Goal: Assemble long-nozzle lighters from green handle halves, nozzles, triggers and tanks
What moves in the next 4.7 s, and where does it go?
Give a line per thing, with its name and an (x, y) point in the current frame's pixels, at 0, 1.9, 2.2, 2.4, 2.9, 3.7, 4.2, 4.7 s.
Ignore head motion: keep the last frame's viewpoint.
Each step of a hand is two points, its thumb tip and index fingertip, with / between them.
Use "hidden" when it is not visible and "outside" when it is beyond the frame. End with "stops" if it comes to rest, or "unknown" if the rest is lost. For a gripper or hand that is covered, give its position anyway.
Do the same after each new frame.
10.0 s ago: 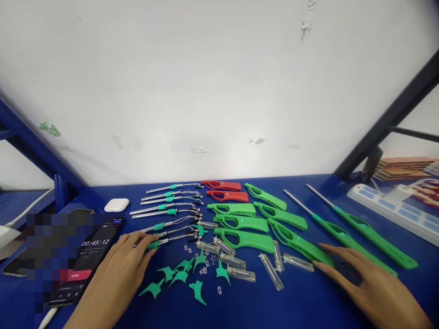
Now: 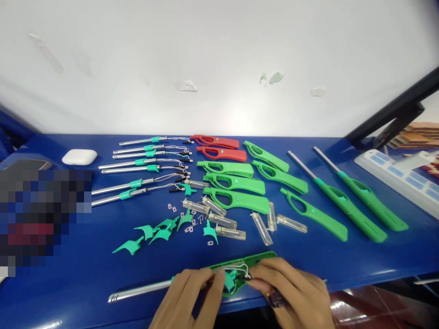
right hand: (257, 280)/(250, 275) (262, 278)/(251, 283) (270, 275)/(254, 288) (262, 274)/(250, 281) (262, 274)/(251, 279) (262, 272)/(251, 271) (259, 275)/(250, 272) (259, 277)/(251, 275)

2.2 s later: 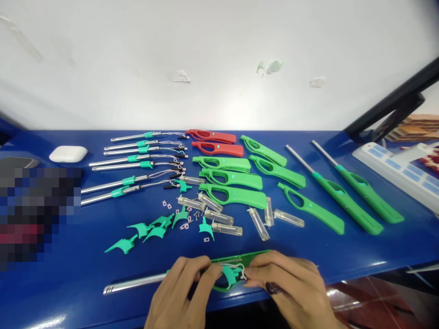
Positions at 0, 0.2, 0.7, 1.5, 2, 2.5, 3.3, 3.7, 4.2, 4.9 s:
metal nozzle with teal collar and wires: hidden hidden hidden (160, 271) (160, 271) (162, 267) (163, 266) (164, 259) stops
right hand: (266, 270)/(250, 283) (258, 269)/(246, 277) (258, 270)/(247, 275) (258, 267)/(247, 267) (255, 271)/(246, 268) (255, 273)/(247, 271) (254, 271)/(248, 269) (254, 271)/(248, 268) (254, 271)/(247, 268) (257, 270)/(249, 268)

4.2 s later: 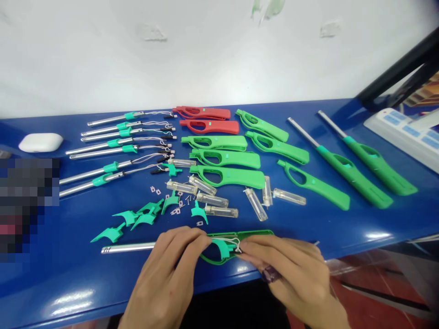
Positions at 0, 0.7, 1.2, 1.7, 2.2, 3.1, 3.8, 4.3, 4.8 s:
metal nozzle with teal collar and wires: (153, 246) (155, 246) (155, 245) (157, 245) (155, 245) (155, 245) (146, 245) (145, 251) (146, 253)
left hand: (185, 255)/(208, 239) (187, 262)/(208, 243) (186, 254)/(209, 239) (186, 244)/(210, 238) (190, 251)/(208, 231) (187, 271)/(209, 236) (188, 267)/(212, 241) (193, 259)/(214, 243) (203, 267)/(221, 256)
right hand: (249, 253)/(242, 250) (252, 252)/(244, 250) (253, 250)/(242, 251) (251, 248)/(242, 249) (255, 248)/(241, 250) (250, 250)/(241, 251) (260, 252)/(239, 250) (256, 251)/(239, 250) (261, 254)/(238, 250)

